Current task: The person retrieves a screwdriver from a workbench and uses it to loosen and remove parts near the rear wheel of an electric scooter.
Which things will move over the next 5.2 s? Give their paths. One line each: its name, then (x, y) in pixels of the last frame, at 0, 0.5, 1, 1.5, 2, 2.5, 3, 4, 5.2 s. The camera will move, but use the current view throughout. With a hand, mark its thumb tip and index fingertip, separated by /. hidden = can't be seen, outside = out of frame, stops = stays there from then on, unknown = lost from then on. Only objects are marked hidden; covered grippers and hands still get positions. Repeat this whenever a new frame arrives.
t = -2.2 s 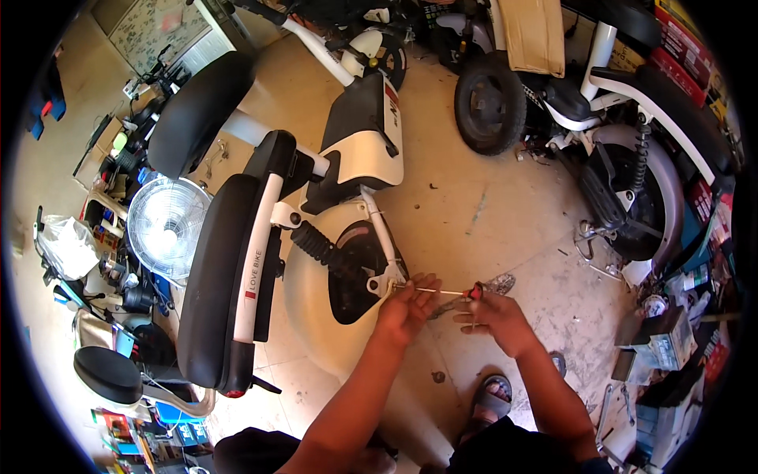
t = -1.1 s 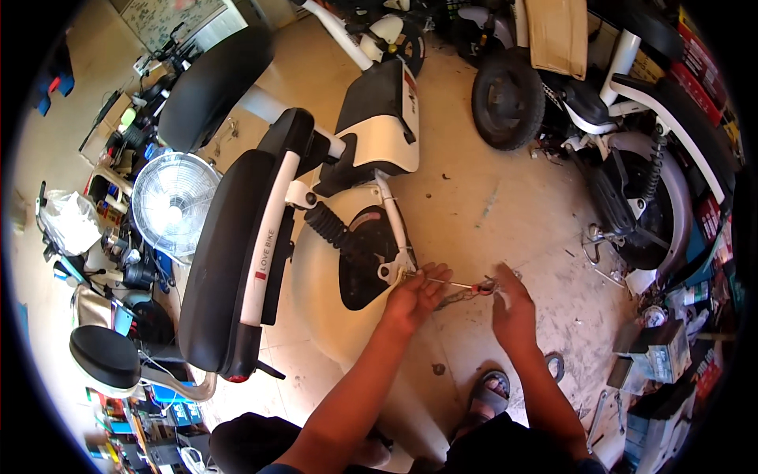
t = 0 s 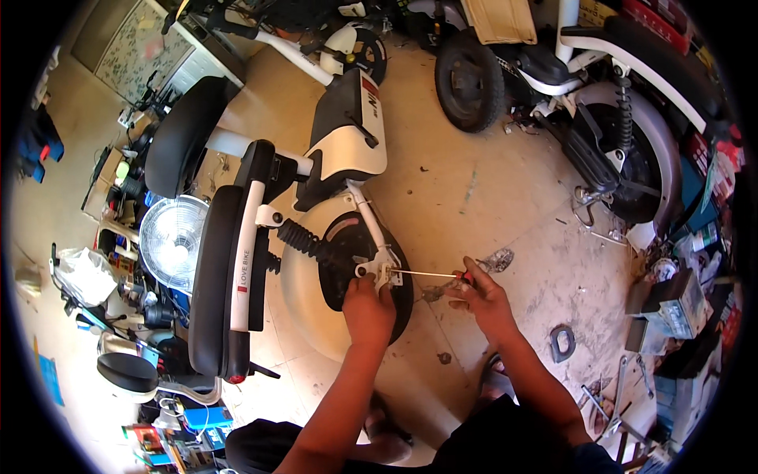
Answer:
red-handled screwdriver: (443, 275) (452, 278) (444, 285) (453, 276) (460, 274) (474, 271) (467, 267) stops
cream plastic scooter fender: (306, 296) (305, 289) (305, 299) (327, 308) (347, 323) hidden hidden (321, 303) (326, 301)
left hand: (386, 288)/(374, 276) (390, 276)/(385, 267) (395, 274)/(391, 277) (407, 267)/(408, 266) (411, 263)/(413, 263) (419, 263)/(419, 261) (413, 260)/(415, 257) (410, 248)/(417, 250) (407, 248)/(408, 255)
right hand: (462, 288)/(468, 262) (472, 292)/(465, 274) (473, 298)/(461, 284) (483, 297)/(482, 286) (502, 300)/(497, 286) (494, 282)/(499, 286) (494, 281)/(486, 268) (495, 272)/(500, 260) (491, 278)/(488, 259)

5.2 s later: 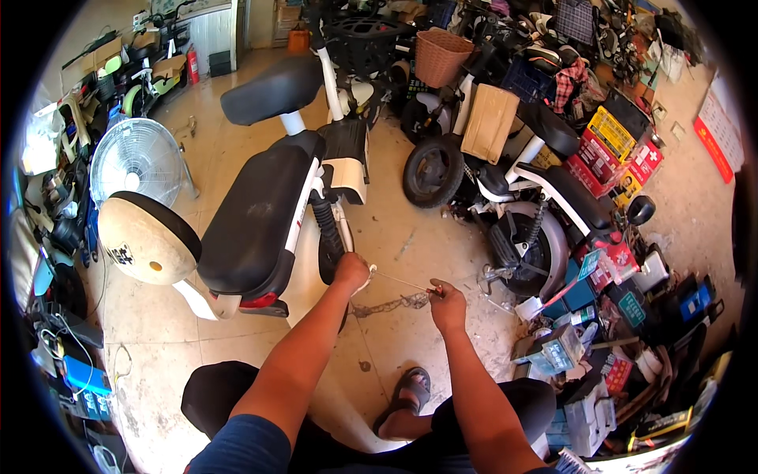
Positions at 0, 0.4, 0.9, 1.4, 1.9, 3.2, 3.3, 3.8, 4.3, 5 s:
red-handled screwdriver: (415, 286) (415, 283) (412, 296) (409, 289) (410, 295) (405, 300) (406, 302) (376, 268) (368, 265) (444, 331)
left hand: (366, 265)/(364, 271) (371, 276)/(368, 272) (372, 275)/(372, 273) (372, 275)/(371, 275) (373, 276)/(371, 274) (372, 274)/(372, 268) (369, 270)/(369, 263) (362, 274)/(370, 267) (364, 277)/(366, 271) (349, 294)/(350, 288)
right hand: (431, 295)/(431, 283) (442, 282)/(436, 285) (428, 310)/(430, 309) (427, 301)/(431, 286) (421, 306)/(432, 303) (412, 311)/(414, 311) (410, 303)/(410, 307) (373, 276)/(373, 282) (372, 273)/(378, 279) (445, 339)/(444, 345)

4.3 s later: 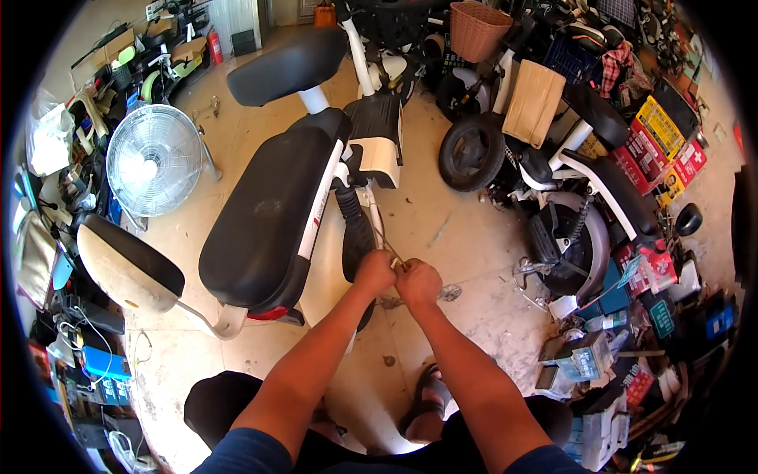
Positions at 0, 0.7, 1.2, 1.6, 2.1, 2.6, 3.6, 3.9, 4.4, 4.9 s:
red-handled screwdriver: (397, 256) (473, 329) (470, 345) (467, 357) (464, 370) (451, 373) (419, 366) stops
cream plastic scooter fender: (326, 278) (315, 260) (303, 256) (302, 254) (312, 250) (312, 251) (307, 252) (308, 251) (314, 248) (317, 250)
left hand: (392, 269)/(394, 262) (374, 289)/(375, 282) (366, 281)/(352, 283) (364, 275)/(348, 281) (372, 279)/(356, 280) (378, 277)/(369, 267) (376, 273)/(380, 269) stops
right hand: (400, 265)/(406, 271) (473, 338)/(472, 343) (433, 377)/(434, 377) (439, 377)/(441, 375) (465, 376)/(464, 373) (452, 379)/(453, 374) (426, 378)/(429, 372) stops

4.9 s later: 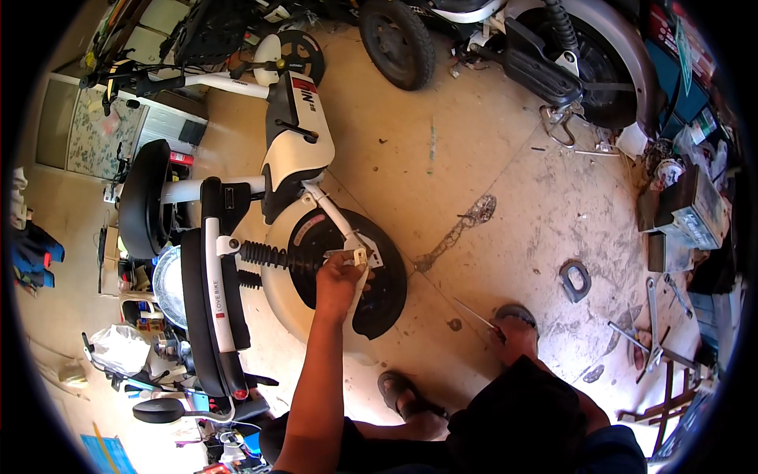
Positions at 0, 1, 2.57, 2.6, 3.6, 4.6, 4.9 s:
left hand: (362, 264)/(361, 255) (362, 264)/(363, 252) (362, 285)/(350, 256) (362, 285)/(350, 255) (354, 295)/(346, 264) (362, 296)/(353, 271) (356, 329)/(356, 299)

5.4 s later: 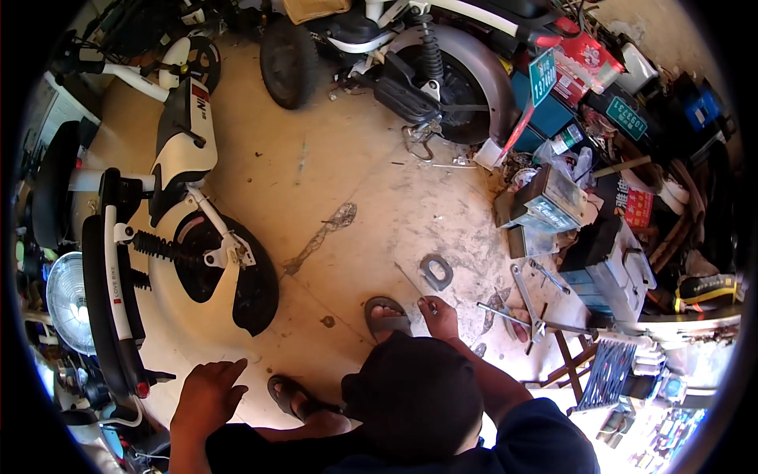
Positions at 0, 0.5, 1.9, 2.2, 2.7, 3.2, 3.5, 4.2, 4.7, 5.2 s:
red-handled screwdriver: (418, 290) (391, 260) (464, 203) (455, 240) (418, 269) (468, 253) (478, 238) (438, 239) (512, 263) hidden
dark oval ring: (436, 271) (436, 271) (436, 271) (436, 271) (439, 270) (481, 259) (490, 250) (493, 256) stops
left hand: (244, 393)/(241, 365) (248, 393)/(247, 366) (255, 385)/(252, 364) (253, 390)/(250, 366) (250, 394)/(248, 368) (252, 394)/(251, 367) (253, 393)/(251, 366) (249, 394)/(249, 369) (248, 393)/(245, 366) (213, 421)/(211, 412)
right hand: (421, 303)/(424, 300) (401, 269)/(402, 266) (458, 213)/(460, 219) (461, 245)/(457, 247) (432, 284)/(435, 276) (473, 270)/(475, 267) (481, 253)/(485, 255) (454, 246)/(451, 238) (511, 277)/(512, 275) (480, 287)/(488, 282)

